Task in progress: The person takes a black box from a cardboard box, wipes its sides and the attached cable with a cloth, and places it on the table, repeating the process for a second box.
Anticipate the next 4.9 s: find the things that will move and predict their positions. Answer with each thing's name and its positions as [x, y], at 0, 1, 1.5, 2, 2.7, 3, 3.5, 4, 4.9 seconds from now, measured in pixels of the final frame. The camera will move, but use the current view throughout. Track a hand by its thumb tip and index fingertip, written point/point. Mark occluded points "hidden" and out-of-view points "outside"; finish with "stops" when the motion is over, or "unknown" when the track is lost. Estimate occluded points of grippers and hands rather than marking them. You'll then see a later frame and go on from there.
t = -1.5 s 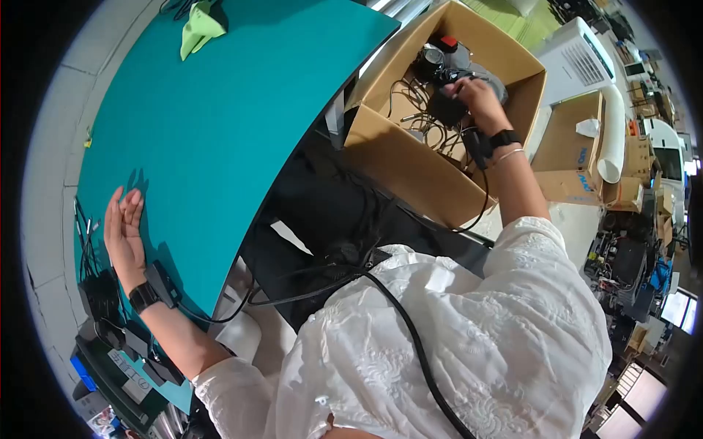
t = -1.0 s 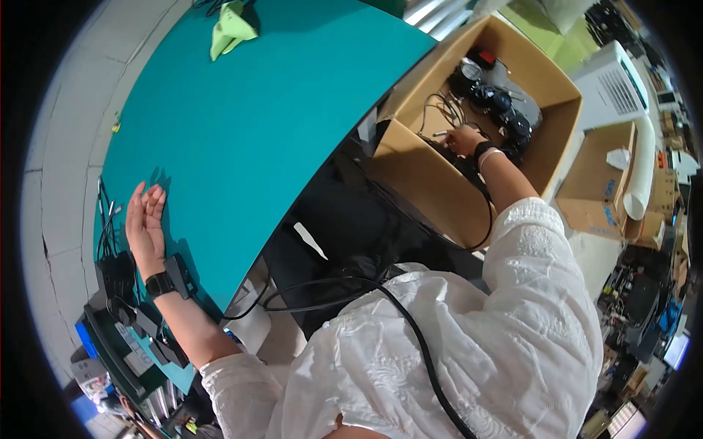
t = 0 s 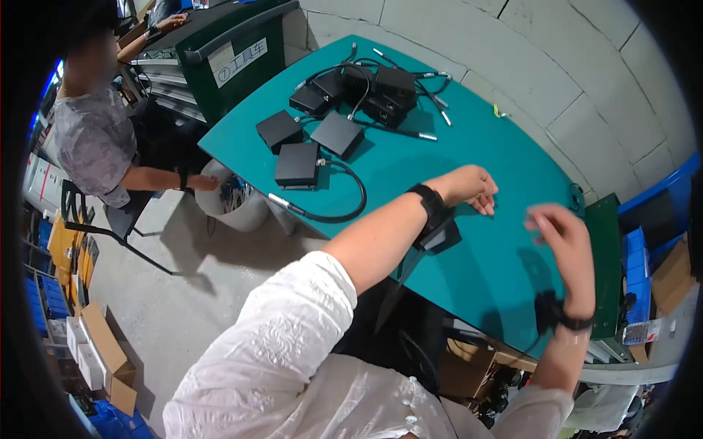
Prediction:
black box with cable and green sticker: hidden [487, 119] [502, 181] [516, 177] [511, 183] [502, 193] [501, 206] [494, 202] [511, 178]
light green cloth: [568, 250] [568, 250] [568, 250] [564, 241] [562, 222] [528, 191] [512, 182] [508, 181] [560, 242]
left hand: [496, 190]/[494, 193] [476, 142]/[490, 160] [498, 162]/[504, 174] [506, 145]/[520, 170] [509, 162]/[513, 172] [507, 170]/[516, 181] [507, 158]/[519, 177] [492, 141]/[509, 170] [501, 153]/[505, 166]
right hand: [540, 220]/[533, 214] [495, 129]/[499, 104] [557, 205]/[558, 195] [561, 246]/[566, 241] [579, 222]/[575, 217] [526, 213]/[526, 193] [513, 213]/[518, 186] [514, 212]/[519, 188] [581, 230]/[590, 223]

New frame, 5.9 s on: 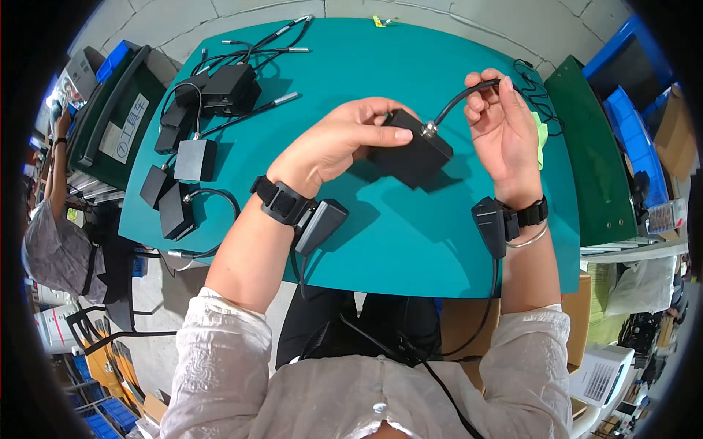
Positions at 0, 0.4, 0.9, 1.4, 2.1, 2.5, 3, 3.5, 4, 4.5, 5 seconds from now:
black box with cable and green sticker: [411, 149] [400, 108] [321, 92] [309, 97] [315, 101] [314, 98] [350, 79] [378, 90] [381, 92] [375, 94] [376, 96]
left hand: [407, 138]/[414, 122] [383, 91]/[390, 85] [301, 62]/[313, 69] [293, 69]/[299, 78] [298, 73]/[304, 80] [298, 74]/[304, 79] [351, 86]/[343, 52] [377, 106]/[378, 71] [380, 108]/[381, 76] [371, 87]/[367, 73] [349, 81]/[360, 87]
right hand: [511, 79]/[477, 73] [541, 83]/[507, 65] [531, 84]/[505, 76] [519, 81]/[501, 77] [458, 110]/[462, 113] [452, 121]/[459, 112] [559, 94]/[538, 77] [547, 96]/[530, 84] [548, 95]/[534, 84] [543, 89]/[526, 74] [522, 83]/[508, 71]

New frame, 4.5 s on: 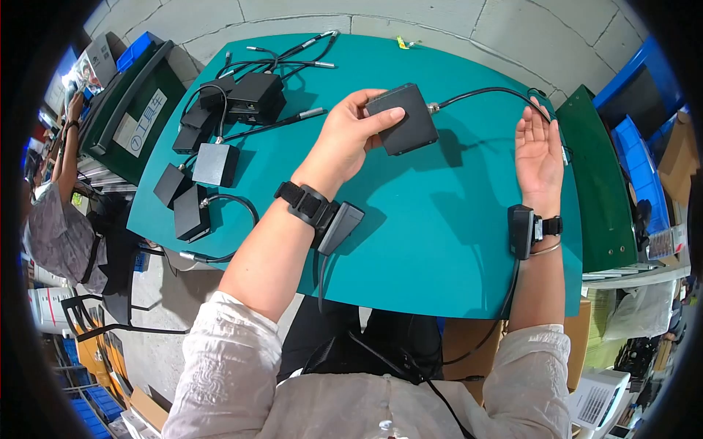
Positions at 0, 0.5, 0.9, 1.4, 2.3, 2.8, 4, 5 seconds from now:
black box with cable and green sticker: [402, 119] [402, 120] [413, 123] [424, 137] [436, 147] [614, 216] hidden hidden
left hand: [402, 112]/[396, 97] [378, 103]/[387, 109] [390, 112]/[404, 118] [407, 126]/[418, 132] [433, 136]/[439, 139] [406, 109]/[437, 136] [398, 132]/[411, 137] [421, 147]/[424, 151]
right hand: [557, 122]/[542, 107] [539, 117]/[527, 104] [468, 143]/[473, 133] [452, 167]/[460, 153] [437, 176]/[447, 118] [599, 241]/[625, 206] [483, 359]/[494, 344] [471, 135]/[470, 136]

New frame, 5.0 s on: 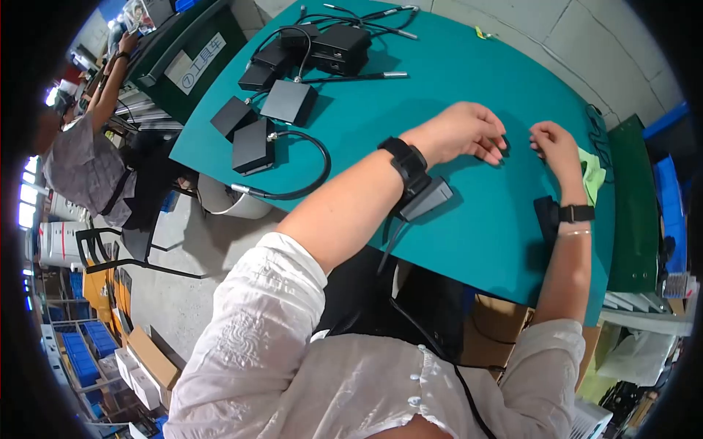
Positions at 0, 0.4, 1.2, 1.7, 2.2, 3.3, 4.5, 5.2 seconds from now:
dark gray box with cable and green sticker: [289, 102] [289, 102] [289, 102] [289, 102] [289, 102] [530, 96] [518, 139] [506, 131]
light green cloth: [591, 173] [591, 173] [591, 173] [591, 173] [591, 173] [591, 173] [584, 152] [529, 145]
left hand: [502, 129]/[502, 134] [506, 134]/[505, 140] [506, 132]/[503, 139] [506, 132]/[504, 139] [425, 60]/[417, 57] [538, 96]/[501, 42] [501, 99]/[529, 129] [493, 91]/[519, 125]
right hand: [538, 132]/[536, 132] [552, 139]/[545, 137] [551, 141]/[544, 138] [551, 141]/[544, 138] [551, 139]/[544, 136] [578, 122]/[555, 113] [576, 140]/[584, 137] [546, 129]/[538, 135]

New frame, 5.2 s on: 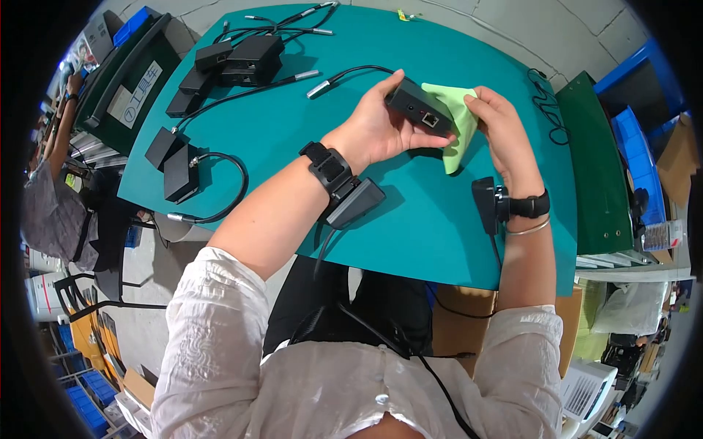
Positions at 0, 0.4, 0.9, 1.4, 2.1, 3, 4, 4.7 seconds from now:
dark gray box with cable and green sticker: [420, 108] [408, 111] [395, 99] [409, 103] [420, 106] [419, 103] [434, 126] [429, 131]
light green cloth: [456, 119] [411, 104] [406, 88] [431, 100] [443, 97] [538, 140] stops
left hand: [401, 69]/[438, 99] [396, 70]/[429, 83] [381, 58]/[422, 76] [387, 67]/[428, 83] [397, 70]/[442, 91] [394, 63]/[440, 95] [423, 73]/[469, 118] [424, 69]/[473, 113]
right hand: [469, 97]/[462, 105] [413, 136]/[409, 107] [423, 122]/[404, 97] [445, 105]/[427, 102] [458, 103]/[446, 109] [497, 89]/[513, 75] [466, 90]/[448, 108] [475, 80]/[442, 89]

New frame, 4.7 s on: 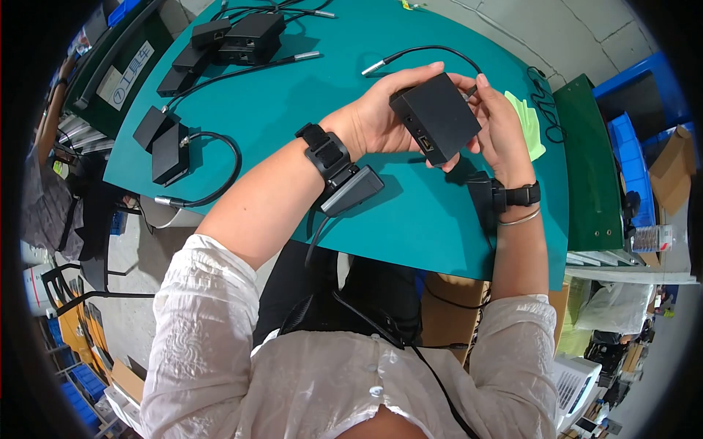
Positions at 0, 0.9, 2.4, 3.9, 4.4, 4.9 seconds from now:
dark gray box with cable and green sticker: [436, 119] [416, 65] [409, 49] [408, 56] [410, 55] [416, 57]
left hand: [437, 55]/[479, 104] [411, 51]/[423, 57] [409, 61]/[399, 39] [406, 74]/[415, 48] [406, 71]/[419, 42] [410, 73]/[425, 42]
right hand: [484, 72]/[449, 78] [512, 76]/[484, 67] [500, 83]/[496, 67] [504, 85]/[504, 77] [522, 83]/[517, 81] [518, 82]/[516, 83]

